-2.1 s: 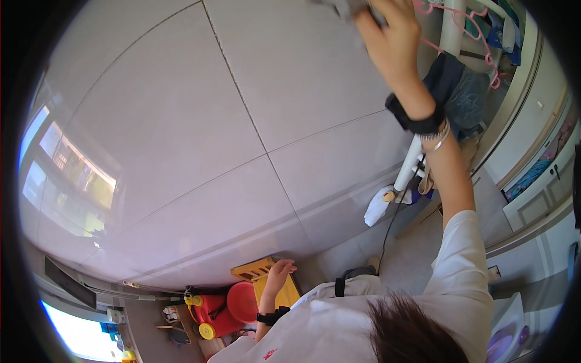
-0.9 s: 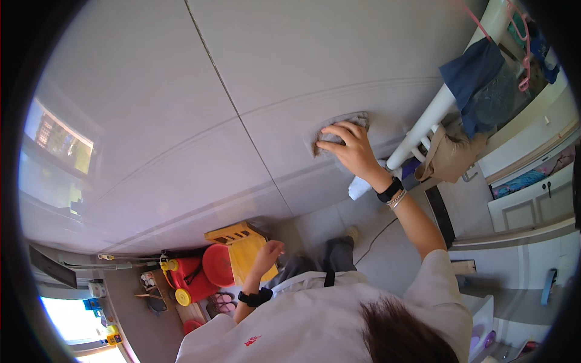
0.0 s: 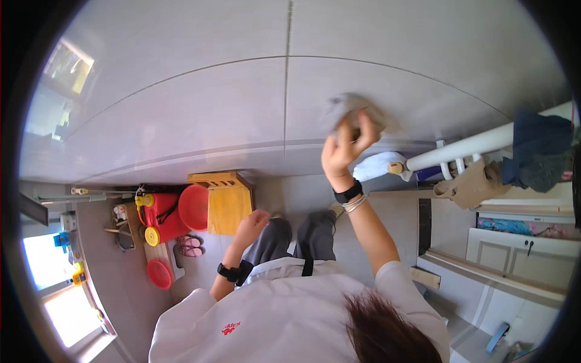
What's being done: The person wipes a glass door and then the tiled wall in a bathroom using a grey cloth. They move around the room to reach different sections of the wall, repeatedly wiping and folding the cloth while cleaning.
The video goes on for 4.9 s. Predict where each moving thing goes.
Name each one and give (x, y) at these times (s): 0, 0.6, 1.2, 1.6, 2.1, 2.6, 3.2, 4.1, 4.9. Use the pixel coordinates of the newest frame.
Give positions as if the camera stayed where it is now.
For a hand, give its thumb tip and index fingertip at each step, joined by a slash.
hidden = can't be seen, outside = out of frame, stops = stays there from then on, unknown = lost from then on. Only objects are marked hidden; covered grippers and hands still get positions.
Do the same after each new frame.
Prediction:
grey cloth: (352, 113) (387, 96) (293, 139) (325, 185) (331, 197) (280, 202) (271, 205) (257, 202) (392, 76)
left hand: (264, 218)/(267, 216) (251, 220)/(251, 215) (242, 233)/(244, 228) (245, 237)/(247, 233) (259, 221)/(255, 208) (279, 217)/(264, 198) (255, 207)/(257, 200) (261, 203)/(250, 195) (243, 211)/(246, 197)
right hand: (339, 129)/(341, 112) (392, 107)/(400, 91) (286, 150)/(274, 150) (331, 183)/(324, 180) (333, 197)/(330, 185) (288, 198)/(281, 190) (283, 202)/(280, 191) (270, 211)/(275, 187) (386, 99)/(409, 86)

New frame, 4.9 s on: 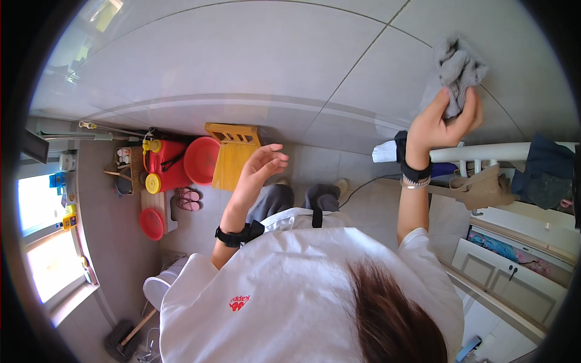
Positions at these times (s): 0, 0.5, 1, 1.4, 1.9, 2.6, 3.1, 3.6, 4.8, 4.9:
grey cloth: (456, 73) (380, 69) (338, 125) (365, 98) (339, 64) (344, 161) (333, 174) (330, 177) (344, 179) (341, 181)
left hand: (277, 161)/(280, 148) (267, 158)/(274, 150) (263, 162)/(271, 156) (273, 158)/(282, 152) (261, 161)/(269, 155) (262, 169)/(269, 163) (298, 169)/(299, 159) (315, 169)/(311, 157) (310, 173)/(309, 163) (319, 177)/(314, 159)
right hand: (445, 88)/(468, 85) (354, 81)/(365, 76) (333, 137)/(329, 133) (373, 113)/(371, 102) (332, 83)/(323, 69) (347, 158)/(342, 157) (338, 171)/(334, 157) (338, 172)/(331, 161) (353, 177)/(348, 167) (350, 180)/(345, 168)

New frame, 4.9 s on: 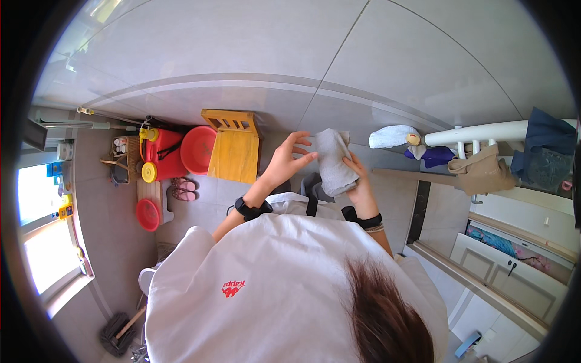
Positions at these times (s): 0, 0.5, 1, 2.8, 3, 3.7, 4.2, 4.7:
grey cloth: (336, 162) (338, 158) (305, 171) (110, 45) (85, 62) (126, 31) (430, 43) (174, 22)
left hand: (313, 155)/(308, 138) (292, 144)/(290, 142) (300, 163)/(302, 148) (105, 47)/(98, 49) (82, 63)/(75, 66) (142, 34)/(121, 32) (426, 55)/(432, 44) (194, 26)/(163, 29)
right hand: (345, 159)/(340, 149) (348, 157)/(343, 146) (313, 168)/(309, 152) (341, 136)/(337, 132) (344, 138)/(341, 132) (338, 128)/(337, 124) (359, 152)/(356, 149) (359, 146)/(358, 144)

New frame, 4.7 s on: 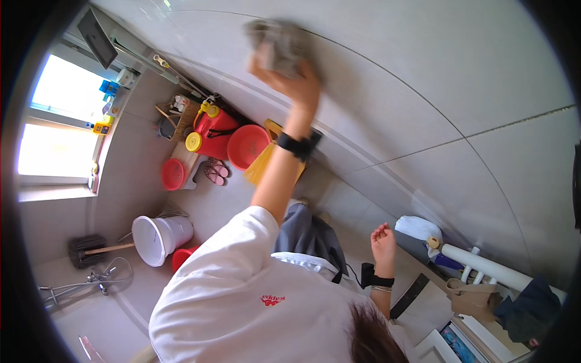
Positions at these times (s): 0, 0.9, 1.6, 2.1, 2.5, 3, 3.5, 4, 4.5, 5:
grey cloth: (279, 47) (281, 87) (406, 162) (214, 65) (223, 80) (355, 145) (268, 88) (218, 75) (333, 140) (401, 193)
left hand: (295, 61)/(265, 50) (296, 94)/(275, 84) (405, 170)/(404, 165) (218, 62)/(206, 57) (229, 80)/(216, 75) (361, 161)/(343, 140) (275, 101)/(260, 85) (228, 81)/(216, 72) (348, 155)/(329, 137) (401, 207)/(398, 188)
right hand: (386, 227)/(386, 225) (364, 223)/(364, 221) (374, 229)/(374, 227) (358, 215)/(358, 213) (357, 216)/(355, 214) (366, 215)/(363, 213) (340, 215)/(337, 208) (346, 207)/(356, 194) (359, 214)/(376, 206) (382, 245)/(395, 241)

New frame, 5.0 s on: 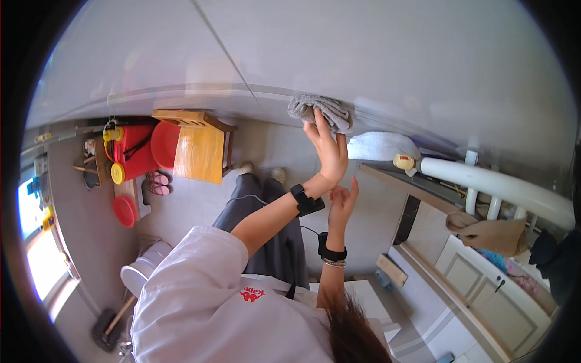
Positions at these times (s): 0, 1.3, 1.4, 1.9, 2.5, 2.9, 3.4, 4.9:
grey cloth: (321, 113) (332, 115) (270, 100) (362, 106) (299, 118) (225, 113) (278, 155) (366, 132)
left hand: (333, 131)/(311, 107) (337, 124)/(341, 120) (271, 110)/(272, 93) (365, 116)/(372, 116) (302, 133)/(310, 125) (234, 124)/(241, 116) (277, 169)/(274, 148) (215, 176)/(222, 165)
right hand: (336, 188)/(351, 177) (350, 221)/(352, 213) (344, 215)/(345, 207) (343, 211)/(343, 203) (342, 219)/(341, 212) (344, 212)/(342, 205) (272, 180)/(298, 155) (374, 127)/(380, 124)

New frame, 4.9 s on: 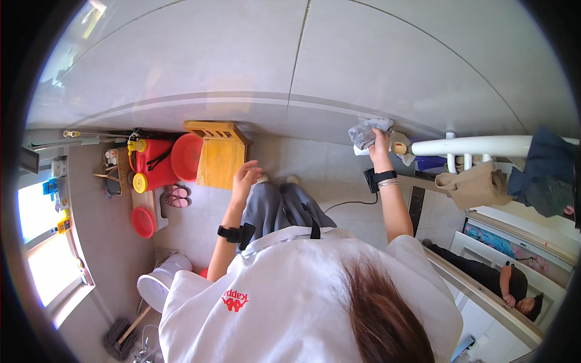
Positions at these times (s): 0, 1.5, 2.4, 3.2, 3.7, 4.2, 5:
grey cloth: (368, 132) (356, 124) (404, 105) (343, 85) (330, 152) (330, 162) (335, 173)
left hand: (252, 170)/(256, 162) (239, 162)/(244, 155) (228, 154)/(234, 146) (240, 144)/(246, 136) (252, 161)/(257, 153) (328, 172)/(319, 150) (325, 157)/(323, 151)
right hand: (374, 127)/(378, 125) (359, 133)/(369, 121) (397, 108)/(414, 107) (317, 91)/(308, 80) (332, 149)/(334, 139) (354, 153)/(341, 146) (339, 165)/(341, 155)

